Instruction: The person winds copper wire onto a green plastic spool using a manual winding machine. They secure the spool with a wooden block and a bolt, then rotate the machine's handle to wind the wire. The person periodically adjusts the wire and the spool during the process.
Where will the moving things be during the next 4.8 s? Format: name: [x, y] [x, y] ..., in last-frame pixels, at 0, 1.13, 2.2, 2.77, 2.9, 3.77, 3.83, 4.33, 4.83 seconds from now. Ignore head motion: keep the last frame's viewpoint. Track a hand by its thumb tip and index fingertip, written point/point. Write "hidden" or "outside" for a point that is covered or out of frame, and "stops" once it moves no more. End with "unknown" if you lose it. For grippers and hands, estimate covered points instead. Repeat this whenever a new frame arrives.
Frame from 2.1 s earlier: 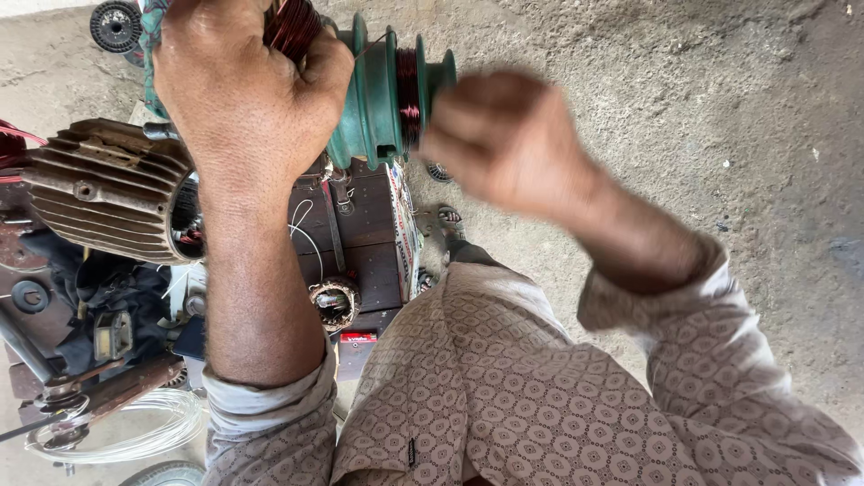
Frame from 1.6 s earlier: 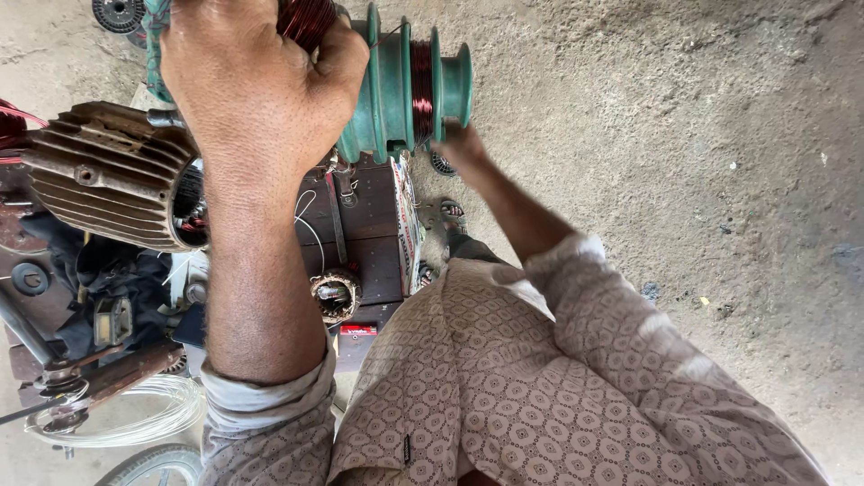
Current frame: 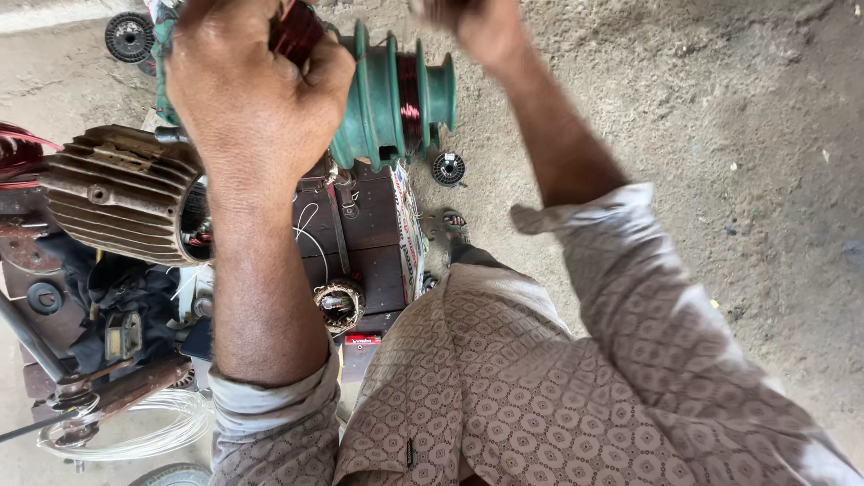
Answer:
reddish copper winding wire: [409, 100] [401, 97] [422, 113] [412, 105] [417, 102] [411, 104] [410, 105] [402, 102] [412, 109]
left hand: [296, 53]/[294, 31] [277, 43]/[273, 16] [312, 75]/[306, 49] [308, 57]/[303, 34] [311, 53]/[306, 33] [302, 63]/[301, 37] [303, 61]/[303, 34] [289, 54]/[289, 34] [300, 66]/[294, 44]
right hand: [425, 28]/[426, 35] [423, 142]/[424, 132] [432, 159]/[436, 168] [425, 37]/[443, 31] [443, 33]/[428, 49] unknown

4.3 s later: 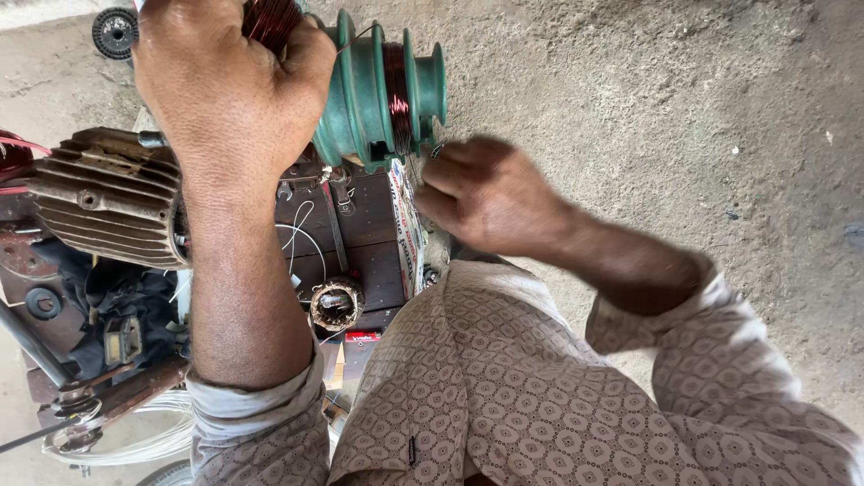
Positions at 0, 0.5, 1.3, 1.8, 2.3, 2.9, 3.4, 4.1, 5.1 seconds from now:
left hand: [271, 45]/[269, 23] [283, 57]/[275, 34] [280, 54]/[277, 24] [279, 59]/[274, 24] [276, 59]/[275, 30] [273, 61]/[275, 32] [280, 48]/[279, 18] stops
right hand: [445, 183]/[450, 203] [429, 73]/[429, 88] unknown

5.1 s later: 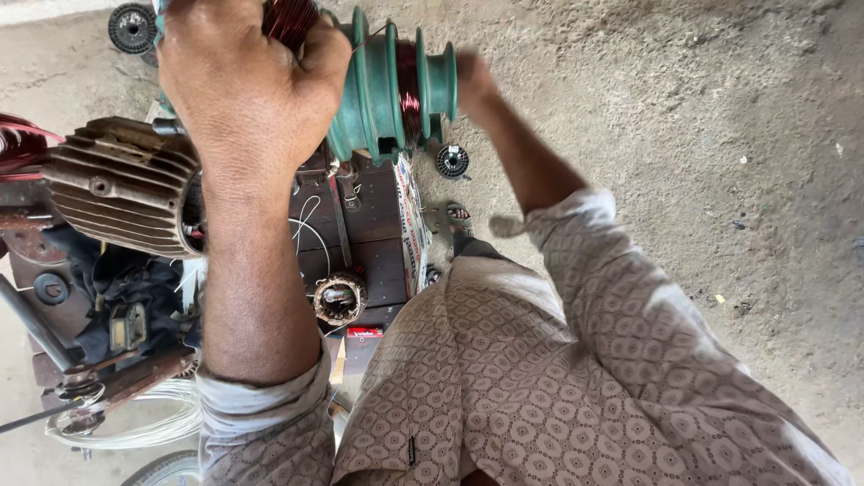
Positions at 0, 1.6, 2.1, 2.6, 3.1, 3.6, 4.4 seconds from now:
right hand: [428, 69]/[430, 78] [433, 52]/[425, 60] [426, 210]/[436, 217] [442, 28]/[439, 23] [432, 208]/[441, 220] [444, 83]/[455, 61] outside/[427, 19]

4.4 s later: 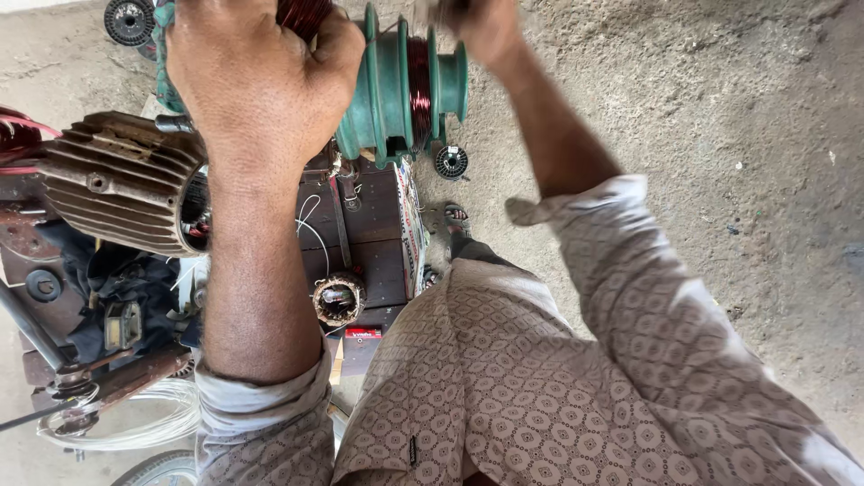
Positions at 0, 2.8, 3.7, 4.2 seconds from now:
reddish copper winding wire: [420, 90] [415, 92] [375, 146] [353, 175]
left hand: [302, 33]/[298, 8] [295, 26]/outside [276, 60]/[286, 25] [286, 88]/[273, 38]
right hand: outside/[432, 16] [442, 67]/[444, 72] unknown

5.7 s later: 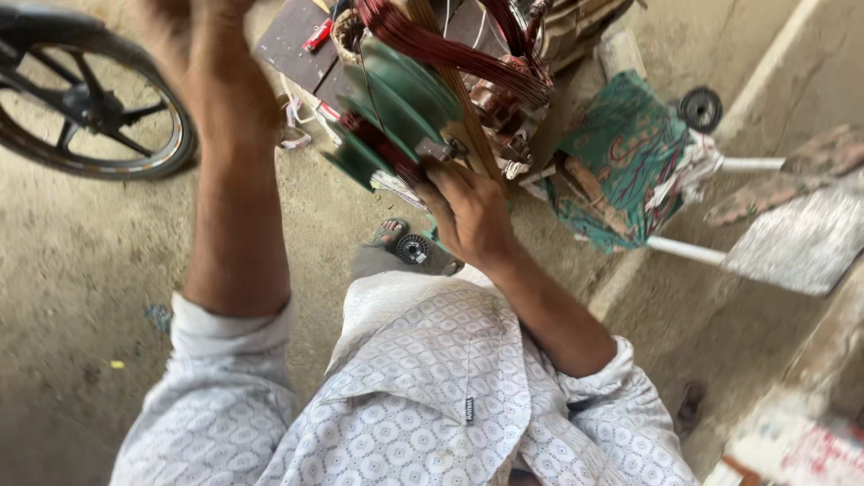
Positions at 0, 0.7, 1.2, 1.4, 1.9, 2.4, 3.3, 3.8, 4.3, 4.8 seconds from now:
dark-handled pliers: hidden hidden hidden [550, 96] [509, 94] [518, 98] [481, 205] [499, 210] [500, 199] [490, 206]
reddish copper winding wire: [382, 146] [380, 140] [387, 167] [399, 169] [413, 180] [423, 180] [420, 175] [424, 171] [440, 173] [435, 174]
right hand: [420, 185]/[419, 168] [436, 200]/[437, 157] [483, 253]/[485, 238] [547, 129]/[552, 129] [506, 119]/[513, 94] [515, 118]/[528, 119] [490, 220]/[481, 194] [515, 235]/[507, 212] [535, 214]/[521, 183] [516, 213]/[514, 182]

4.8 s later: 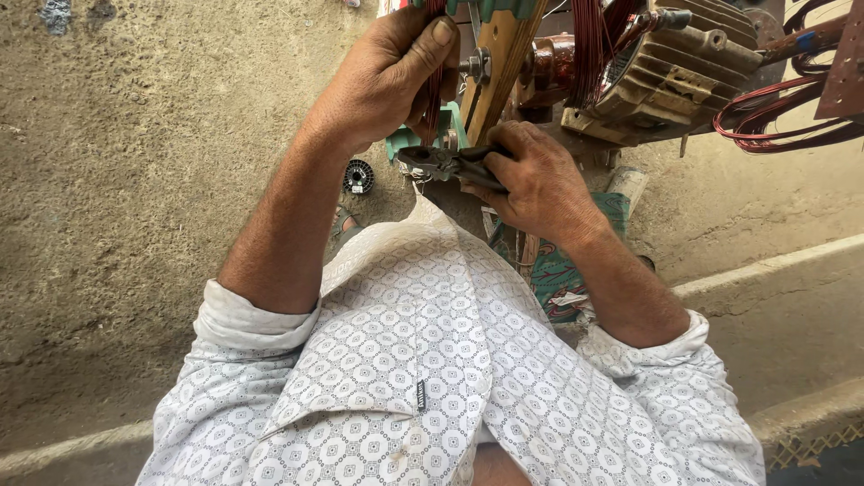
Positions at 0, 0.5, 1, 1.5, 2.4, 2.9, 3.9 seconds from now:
dark-handled pliers: [450, 163] [441, 161] [444, 184] [527, 173] [533, 138] [533, 138] hidden
reddish copper winding wire: [433, 78] [423, 76] [404, 78] [380, 84] [376, 78] [384, 75] [393, 37]
left hand: [442, 31]/[465, 30] [427, 26]/[451, 24] [407, 25]/[423, 52] [372, 22]/[389, 54] [372, 5]/[389, 38] [381, 11]/[395, 44] outside/[414, 29]
right hand: [464, 191]/[485, 166] [449, 185]/[474, 169] [449, 211]/[462, 206] [510, 188]/[514, 196] [392, 177]/[395, 160] [387, 195]/[386, 187] [405, 95]/[409, 62]

